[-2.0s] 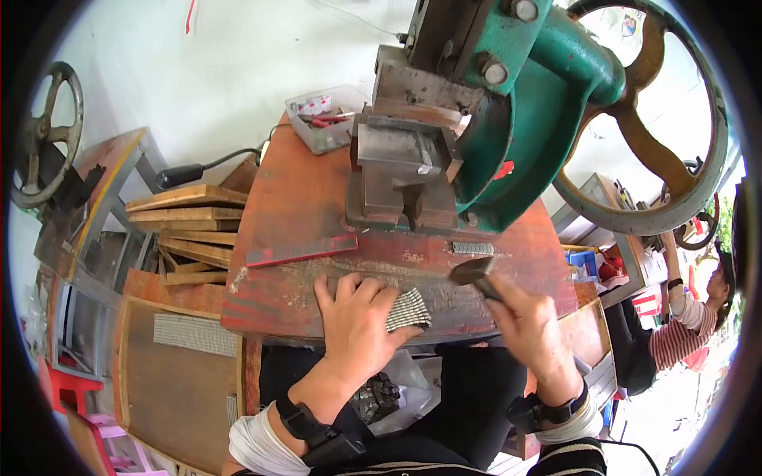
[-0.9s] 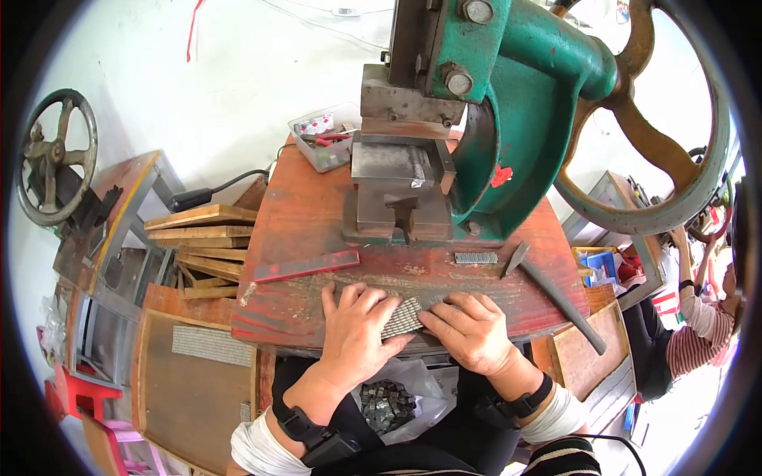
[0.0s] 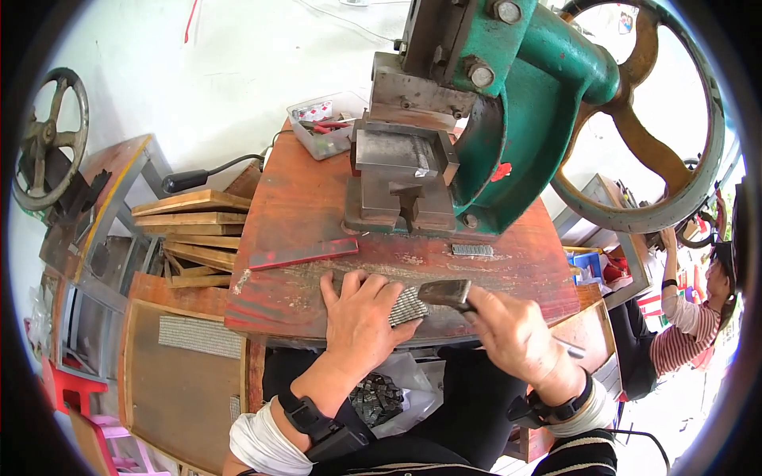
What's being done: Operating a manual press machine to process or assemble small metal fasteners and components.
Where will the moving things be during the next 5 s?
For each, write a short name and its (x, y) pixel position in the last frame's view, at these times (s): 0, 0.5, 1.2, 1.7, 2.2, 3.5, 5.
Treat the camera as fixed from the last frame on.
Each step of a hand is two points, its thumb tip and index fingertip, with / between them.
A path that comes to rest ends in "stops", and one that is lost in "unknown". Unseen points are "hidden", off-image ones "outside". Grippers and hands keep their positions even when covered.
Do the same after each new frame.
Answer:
hammer: (488, 312) (498, 320) (546, 285) stops
block of stacked metal pieces: (401, 307) (401, 307) (392, 308) (389, 303) (416, 294) (410, 296) hidden
left hand: (411, 323)/(398, 289) (409, 324)/(397, 291) (388, 338)/(372, 281) (386, 328)/(369, 289) (410, 313)/(393, 268) (425, 321)/(409, 278) (177, 333)/(168, 326)
right hand: (469, 318)/(463, 292) (468, 323)/(471, 288) (514, 266)/(518, 247) (411, 319)/(398, 274) (433, 316)/(442, 248) (427, 317)/(425, 266) (495, 290)/(491, 280)

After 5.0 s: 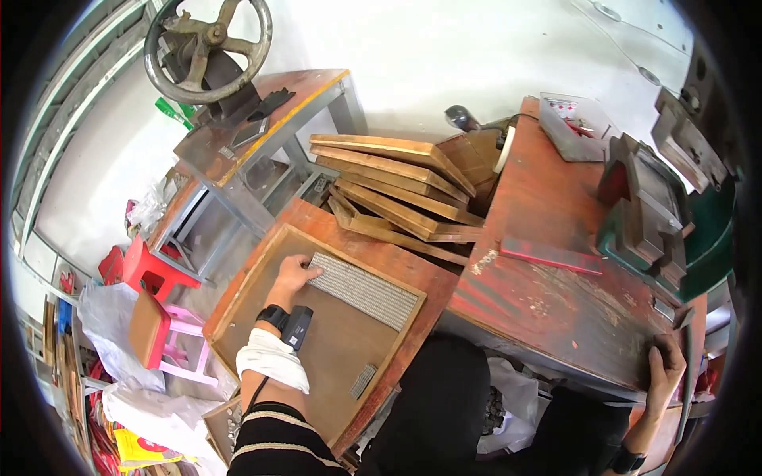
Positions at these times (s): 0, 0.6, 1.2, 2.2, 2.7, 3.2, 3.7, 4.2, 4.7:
block of stacked metal pieces: (317, 264) (317, 267) (291, 269) (599, 327) (603, 333) (614, 324) (664, 191) (665, 178) (673, 186)
flat red metal bar: (551, 256) (551, 256) (551, 256) (551, 256) (551, 256) (551, 256) (553, 257) (554, 259) (658, 198)
left hand: (320, 272)/(311, 262) (319, 276)/(310, 262) (300, 274)/(297, 264) (573, 345)/(598, 305) (578, 354)/(596, 308) (589, 338)/(604, 293) (643, 204)/(645, 166) (515, 264)/(519, 231) (628, 200)/(606, 174)
right hand: (653, 354)/(654, 343) (653, 357)/(656, 346) (636, 351)/(640, 341) (590, 349)/(614, 297) (596, 354)/(623, 298) (610, 346)/(632, 296) (670, 219)/(683, 202) (669, 198)/(680, 191) (661, 303)/(666, 296)

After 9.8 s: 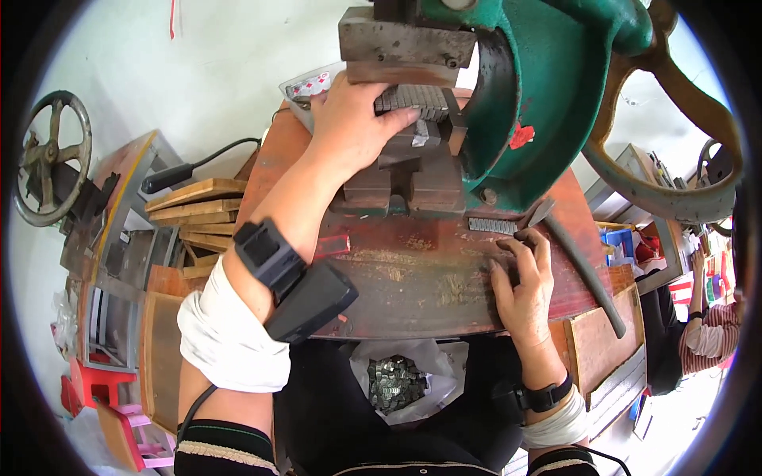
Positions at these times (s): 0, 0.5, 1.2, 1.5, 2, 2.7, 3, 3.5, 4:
hammer: (576, 259) (576, 259) (576, 259) (576, 259) (576, 259) (515, 303) (488, 310) stops
block of stacked metal pieces: (414, 101) (386, 136) (398, 298) (401, 296) (401, 298) (403, 299) (407, 298) stops
left hand: (415, 119)/(399, 92) (393, 169)/(366, 137) (399, 321)/(394, 274) (405, 317)/(396, 272) (407, 318)/(400, 273) (414, 319)/(401, 276) (420, 319)/(406, 278) stops
right hand: (495, 267)/(505, 242) (496, 269)/(502, 248) (419, 320)/(403, 259) (427, 319)/(415, 272) (482, 297)/(484, 251) (501, 305)/(498, 272) (472, 311)/(472, 280) (463, 312)/(464, 273) (468, 314)/(468, 273)

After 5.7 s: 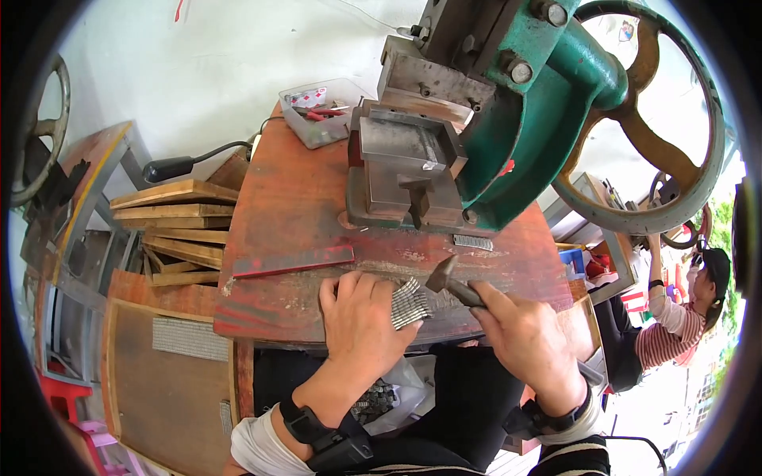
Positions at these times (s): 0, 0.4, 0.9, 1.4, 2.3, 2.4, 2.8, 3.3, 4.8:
hammer: (494, 309) (488, 314) (517, 281) (516, 277) (513, 277) (515, 277) (504, 321) (496, 329) (499, 335)
right hand: (476, 321)/(479, 287) (467, 317)/(467, 287) (497, 285)/(494, 259) (433, 322)/(420, 298) (493, 287)/(499, 259) (494, 281)/(498, 256) (475, 319)/(476, 295) (474, 329)/(478, 288) (472, 335)/(474, 294)

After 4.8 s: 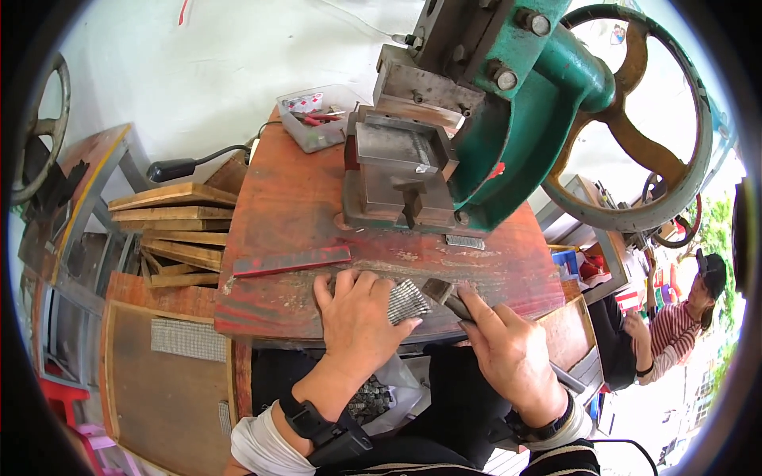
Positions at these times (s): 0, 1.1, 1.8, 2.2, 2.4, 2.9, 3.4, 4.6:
hammer: (491, 328) (489, 337) (485, 338) (492, 309) (508, 285) (508, 276) stops
left hand: (412, 320)/(388, 286) (410, 319)/(386, 286) (410, 317)/(387, 285) (408, 319)/(388, 286) (410, 319)/(391, 281) (403, 322)/(382, 281) (392, 320)/(381, 281) (403, 319)/(392, 281)
right hand: (465, 330)/(466, 290) (462, 338)/(465, 297) (460, 337)/(463, 299) (472, 310)/(472, 279) (484, 284)/(482, 259) (414, 316)/(401, 279) (415, 313)/(406, 278) (485, 278)/(483, 254)

